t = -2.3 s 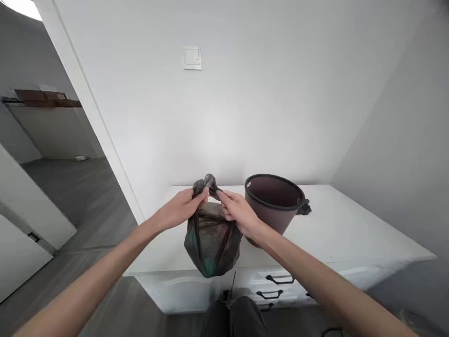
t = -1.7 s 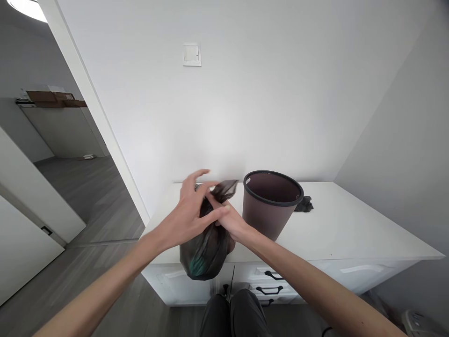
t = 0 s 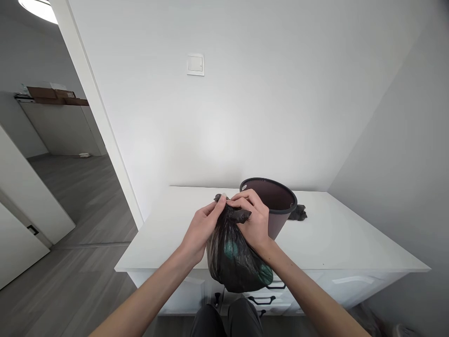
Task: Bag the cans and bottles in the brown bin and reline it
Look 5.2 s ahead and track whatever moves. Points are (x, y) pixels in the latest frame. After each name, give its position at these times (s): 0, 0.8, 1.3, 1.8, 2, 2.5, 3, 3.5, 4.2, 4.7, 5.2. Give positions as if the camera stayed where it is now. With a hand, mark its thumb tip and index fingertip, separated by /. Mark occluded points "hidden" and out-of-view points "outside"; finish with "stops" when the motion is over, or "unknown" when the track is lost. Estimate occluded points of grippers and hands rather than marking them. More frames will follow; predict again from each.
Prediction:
filled black trash bag: (236, 255) (225, 251) (238, 281) (379, 298) (364, 236) (328, 221) (326, 226) stops
brown plastic bin: (271, 204) (271, 204) (271, 204) (271, 204) (271, 204) (271, 204) (271, 204) (256, 200) (250, 195) stops
left hand: (227, 200)/(235, 208) (205, 203)/(208, 212) (245, 228)/(242, 242) (207, 227)/(205, 231) (205, 229)/(204, 232) (206, 232)/(204, 236) (207, 233)/(205, 237) (208, 232)/(205, 237) (208, 232)/(205, 238) (209, 234)/(207, 240) (209, 236)/(208, 241)
right hand: (235, 205)/(227, 207) (259, 248)/(249, 244) (230, 247)/(234, 254) (399, 265)/(390, 255) (377, 225)/(376, 228) (314, 218)/(317, 218) (272, 249)/(285, 230) (255, 231)/(270, 210) (265, 226)/(267, 215) (271, 219)/(275, 214) (272, 218)/(277, 214)

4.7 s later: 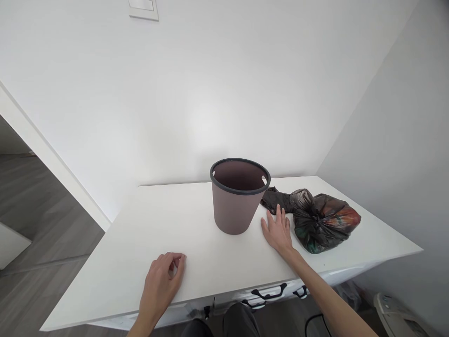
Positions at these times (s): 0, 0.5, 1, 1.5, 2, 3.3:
new black bin liner: (276, 200) (276, 200) (276, 200) (276, 200) (278, 209) outside
left hand: (185, 259)/(183, 265) (186, 263)/(185, 267) (187, 263)/(185, 267) (185, 261)/(184, 263) (187, 259)/(185, 263) (225, 299)/(215, 259)
right hand: (263, 220)/(268, 212) (264, 218)/(269, 212) (265, 216)/(273, 213) (264, 219)/(271, 213) (265, 237)/(268, 227) outside/(364, 302)

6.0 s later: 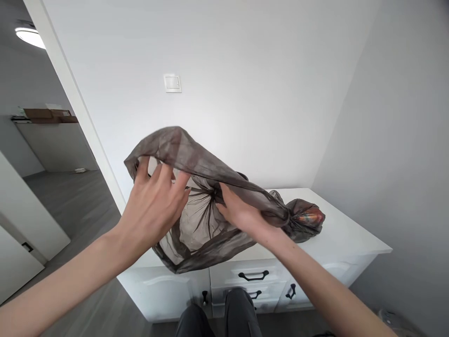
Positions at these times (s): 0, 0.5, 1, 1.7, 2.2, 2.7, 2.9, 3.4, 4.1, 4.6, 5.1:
brown plastic bin: (227, 199) (227, 199) (227, 199) (218, 220) (216, 218) (216, 223) (218, 222) (218, 221) (241, 192) (266, 190) (270, 192)
new black bin liner: (200, 201) (221, 165) (231, 189) (219, 216) (212, 211) (215, 213) (218, 215) (218, 214) (241, 183) (267, 181) (272, 183)
left hand: (187, 188)/(190, 169) (208, 171)/(214, 136) (222, 195)/(222, 193) (214, 190)/(212, 181) (214, 182)/(212, 181) (198, 205)/(201, 185) (201, 235)/(200, 199) (186, 250)/(183, 222) (180, 238)/(180, 228) (179, 238)/(179, 228) (182, 245)/(180, 232)

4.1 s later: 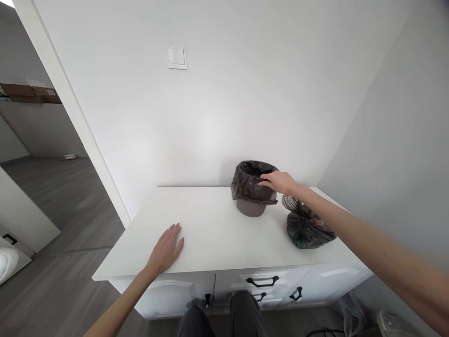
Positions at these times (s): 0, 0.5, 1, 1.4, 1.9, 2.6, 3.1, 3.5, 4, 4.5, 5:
filled black trash bag: (309, 229) (309, 229) (309, 229) (309, 229) (309, 229) (309, 229) (309, 229) (309, 229) (318, 225) (298, 240) (277, 247)
brown plastic bin: (253, 190) (281, 189) (286, 191) stops
new black bin liner: (254, 181) (282, 179) (288, 181) stops
right hand: (259, 183)/(260, 181) (283, 179)/(283, 173) (246, 244)/(246, 229) (248, 246)/(250, 232) (248, 247)/(250, 234) unknown

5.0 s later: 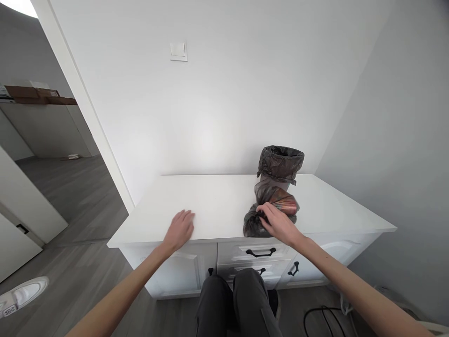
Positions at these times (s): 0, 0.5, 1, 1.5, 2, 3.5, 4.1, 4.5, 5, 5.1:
filled black trash bag: (269, 212) (246, 221) (247, 217) (252, 216) (253, 219) (237, 207) (234, 209) (235, 209) (231, 211) (231, 211)
clear bottle with teal cap: hidden hidden hidden hidden hidden hidden hidden (214, 210) (200, 183) (192, 178)
left hand: (194, 223)/(197, 215) (236, 220)/(236, 224) (231, 214)/(231, 205) (229, 197)/(227, 203) (238, 186)/(234, 194) (214, 221)/(215, 224) (212, 215)/(213, 214) (216, 210)/(210, 214) (172, 183)/(168, 175) (159, 175)/(154, 168)
right hand: (263, 217)/(257, 212) (256, 225)/(249, 221) (268, 219)/(262, 211) (287, 221)/(285, 223) (281, 231)/(275, 229) (242, 230)/(240, 226) (261, 225)/(255, 210) (272, 205)/(274, 197) (267, 208)/(270, 199) (267, 208)/(270, 199)

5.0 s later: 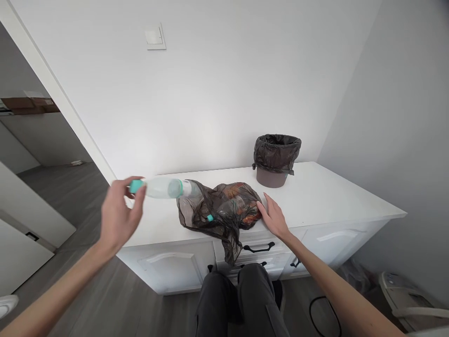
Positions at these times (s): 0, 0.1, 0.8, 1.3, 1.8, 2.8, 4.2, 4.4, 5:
clear bottle with teal cap: (163, 188) (148, 184) (153, 182) stops
clear bottle with teal cap: (216, 213) (216, 213) hidden hidden hidden (165, 203) (140, 193) stops
left hand: (145, 188)/(141, 179) (126, 181)/(123, 173) unknown

